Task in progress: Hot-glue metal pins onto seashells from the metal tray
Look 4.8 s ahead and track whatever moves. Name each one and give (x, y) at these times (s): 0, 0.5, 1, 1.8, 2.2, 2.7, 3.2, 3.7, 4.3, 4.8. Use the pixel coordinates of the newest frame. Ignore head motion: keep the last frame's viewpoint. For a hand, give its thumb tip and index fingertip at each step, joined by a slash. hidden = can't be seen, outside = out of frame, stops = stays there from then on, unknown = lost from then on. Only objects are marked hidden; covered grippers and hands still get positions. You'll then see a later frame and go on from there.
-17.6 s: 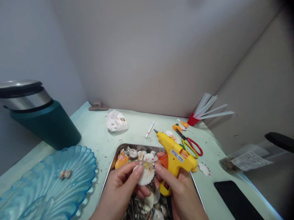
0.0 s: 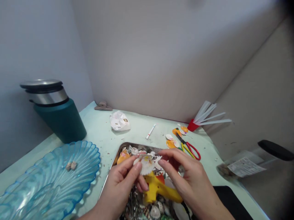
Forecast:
white and purple scallop shell with metal pin: (146, 165) (148, 165) (145, 165) (148, 167) (148, 168) (148, 168) (148, 171) (147, 172) stops
left hand: (144, 162)/(147, 156) (145, 161)/(144, 150) (139, 157)/(135, 150) (141, 161)/(133, 154) (141, 158)/(134, 150) (143, 161)/(134, 150) (145, 160)/(135, 151) (148, 163)/(137, 150) (145, 160)/(137, 150) (145, 162)/(138, 152)
right hand: (164, 160)/(160, 157) (160, 160)/(157, 166) (158, 162)/(155, 167) (163, 164)/(159, 167) (161, 163)/(156, 164) (159, 164)/(155, 165) (159, 165)/(155, 166) (155, 165)/(153, 164) (155, 164)/(153, 167) (156, 166)/(151, 167)

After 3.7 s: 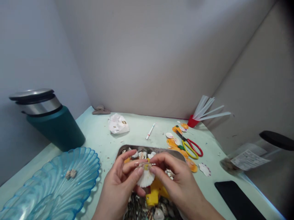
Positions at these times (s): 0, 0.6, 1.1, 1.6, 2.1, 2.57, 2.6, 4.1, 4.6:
white and purple scallop shell with metal pin: (146, 175) (144, 175) (143, 176) (144, 179) (147, 180) (144, 183) (144, 183) (143, 183) (143, 177)
right hand: (153, 167)/(151, 167) (153, 166)/(150, 169) (154, 168)/(149, 170) (154, 169)/(150, 172) (154, 167)/(152, 168) (154, 173)/(148, 172) (154, 173)/(148, 172) (152, 172)/(150, 177) (156, 166)/(152, 165)

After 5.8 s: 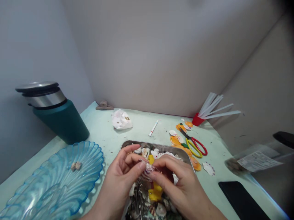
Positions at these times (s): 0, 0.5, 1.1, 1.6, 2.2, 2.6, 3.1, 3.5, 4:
white and purple scallop shell with metal pin: (147, 170) (147, 174) (147, 170) (147, 170) (144, 175) (142, 183) (145, 175) (145, 176) (147, 178)
left hand: (145, 161)/(140, 148) (145, 162)/(137, 151) (146, 161)/(137, 149) (147, 162)/(140, 149) (143, 159)/(141, 146) (145, 159)/(146, 151) (144, 159)/(135, 145) (146, 161)/(136, 148) (146, 163)/(142, 151)
right hand: (152, 172)/(154, 177) (154, 168)/(154, 179) (155, 167)/(154, 170) (157, 165)/(158, 178) (159, 172)/(151, 162) (154, 172)/(152, 174) (151, 171)/(154, 174) (151, 172)/(155, 179) (154, 168)/(157, 176)

